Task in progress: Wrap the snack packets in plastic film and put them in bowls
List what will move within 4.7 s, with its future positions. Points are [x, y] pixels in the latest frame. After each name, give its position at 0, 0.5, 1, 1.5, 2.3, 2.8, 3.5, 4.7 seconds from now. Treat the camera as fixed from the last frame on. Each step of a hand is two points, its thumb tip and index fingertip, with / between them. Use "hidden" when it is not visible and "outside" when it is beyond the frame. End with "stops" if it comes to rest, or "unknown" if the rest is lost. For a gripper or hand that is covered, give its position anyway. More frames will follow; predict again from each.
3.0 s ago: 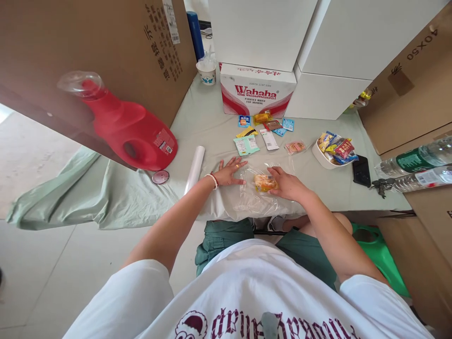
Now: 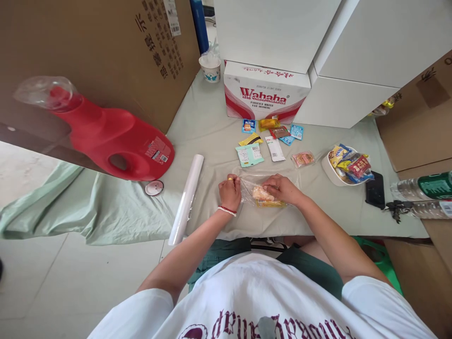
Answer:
yellow and orange snack packet pair: [267, 196] [268, 198] [273, 198] [274, 199] [264, 200] [263, 199] [277, 201] [267, 195]
clear plastic film sheet: [260, 190] [260, 193] [275, 196] [277, 198] [265, 201] [263, 205] [289, 209] [268, 199]
left hand: [236, 178]/[238, 180] [230, 187]/[231, 185] [264, 201]/[264, 194] [263, 203]/[267, 195] [246, 190]/[244, 172] [236, 190]/[234, 196] [279, 203]/[277, 200] [268, 216]/[280, 202]
right hand: [263, 188]/[261, 189] [269, 189]/[267, 193] [271, 182]/[270, 188] [264, 173]/[263, 177] [267, 205]/[260, 201] [265, 206]/[256, 202] [271, 211]/[262, 202] [275, 194]/[273, 196]

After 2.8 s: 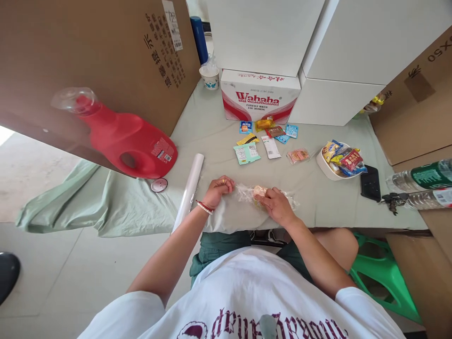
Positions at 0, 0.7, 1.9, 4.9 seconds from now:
yellow and orange snack packet pair: [260, 193] [273, 194] [263, 190] [345, 147]
clear plastic film sheet: [256, 195] [278, 197] [263, 190] [345, 147]
left hand: [233, 184]/[232, 190] [274, 195]/[273, 194] [264, 209]/[275, 196] [248, 212]/[250, 204]
right hand: [261, 199]/[253, 197] [267, 204]/[259, 196] [270, 188]/[269, 190] [341, 129]/[342, 133]

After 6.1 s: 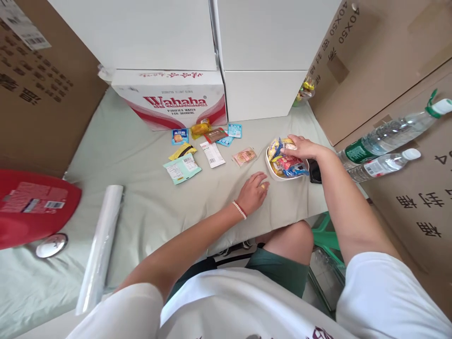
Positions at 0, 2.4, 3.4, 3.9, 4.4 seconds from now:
white bowl of snack packets: [285, 160] [303, 99] stops
roll of plastic film: [100, 247] [100, 247] [100, 247] [121, 235] [155, 233]
right hand: [280, 150]/[287, 136] [291, 124]/[294, 118] [260, 216]/[263, 200] [257, 226]/[257, 217] [177, 223]/[182, 222]

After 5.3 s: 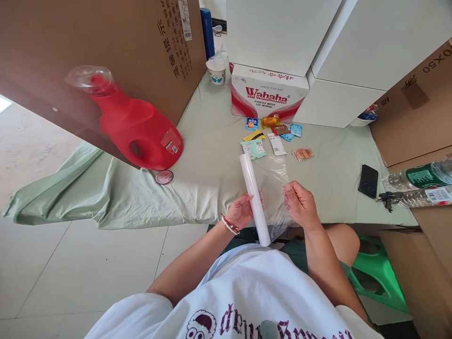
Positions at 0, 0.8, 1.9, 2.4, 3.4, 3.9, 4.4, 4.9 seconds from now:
roll of plastic film: [255, 200] [260, 208] [232, 191] [221, 182] [226, 180] stops
clear plastic film sheet: [274, 193] [298, 204] [278, 197] [266, 190] [269, 188] [268, 192] stops
yellow snack packet: [270, 121] [270, 121] [270, 121] [270, 121] [270, 121] [270, 121] [275, 120] [282, 178]
left hand: [255, 193]/[260, 193] [274, 206]/[263, 200] [242, 185]/[235, 185] [227, 182]/[220, 176] [271, 190]/[269, 180] [282, 213]/[283, 196] stops
right hand: [285, 187]/[285, 198] [333, 197]/[329, 207] [315, 187]/[317, 198] [303, 179]/[305, 188] [302, 179]/[304, 189] [302, 156]/[304, 162] [282, 120]/[282, 119] [291, 182]/[291, 184]

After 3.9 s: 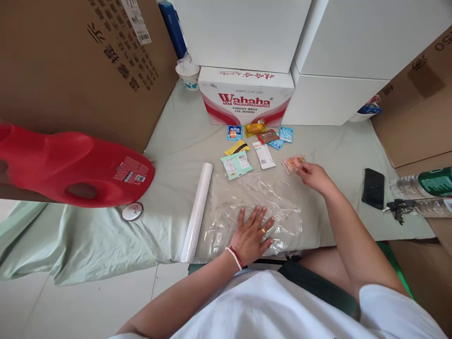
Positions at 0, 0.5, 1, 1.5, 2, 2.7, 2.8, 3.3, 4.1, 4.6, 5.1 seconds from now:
yellow snack packet: [255, 128] [259, 127] [271, 197] [288, 193] [251, 212] [251, 211] [250, 212] [253, 214] stops
clear orange-pink snack packet: [293, 164] [294, 163] [295, 163] [295, 163] [295, 163] [295, 163] [295, 163] [295, 163] [295, 163] [292, 164] [309, 183]
left hand: [274, 241]/[274, 219] [274, 244]/[275, 219] [276, 242]/[276, 219] [239, 232]/[241, 216] [231, 235]/[234, 219] [238, 232]/[239, 214] [237, 232]/[239, 215] stops
right hand: [293, 169]/[297, 175] [268, 126]/[269, 125] [282, 201]/[283, 201] [297, 201]/[297, 200] [264, 215]/[270, 211] [257, 215]/[253, 201] [256, 218]/[254, 201] [267, 216]/[267, 198] [306, 251]/[297, 238] [301, 167]/[295, 150] [313, 192]/[313, 181]

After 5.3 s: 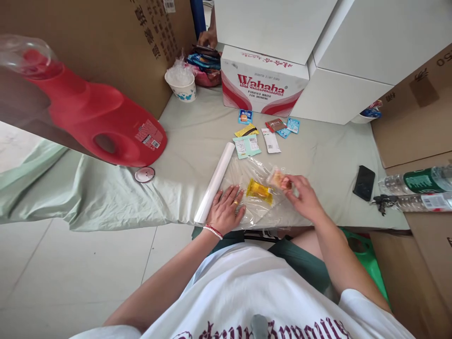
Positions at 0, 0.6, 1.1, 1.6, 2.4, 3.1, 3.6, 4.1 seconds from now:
roll of plastic film: [215, 183] [215, 183] [215, 183] [217, 181] [216, 181] [205, 177] [169, 180] [169, 197]
clear plastic film sheet: [260, 194] [260, 194] [260, 194] [260, 194] [259, 196] [268, 195] [268, 199] [268, 204]
clear orange-pink snack packet: [278, 179] [257, 194] [259, 191] [261, 190] [266, 200] stops
left hand: [244, 207]/[245, 190] [244, 206]/[245, 191] [237, 203]/[239, 189] [220, 187]/[212, 179] [222, 180]/[214, 177] [208, 173]/[200, 172] [178, 183]/[165, 178] [227, 190]/[231, 183]
right hand: [287, 189]/[284, 177] [259, 201]/[255, 183] [257, 199]/[256, 180] [261, 199]/[259, 180] [238, 187]/[236, 174] [237, 189]/[235, 176] stops

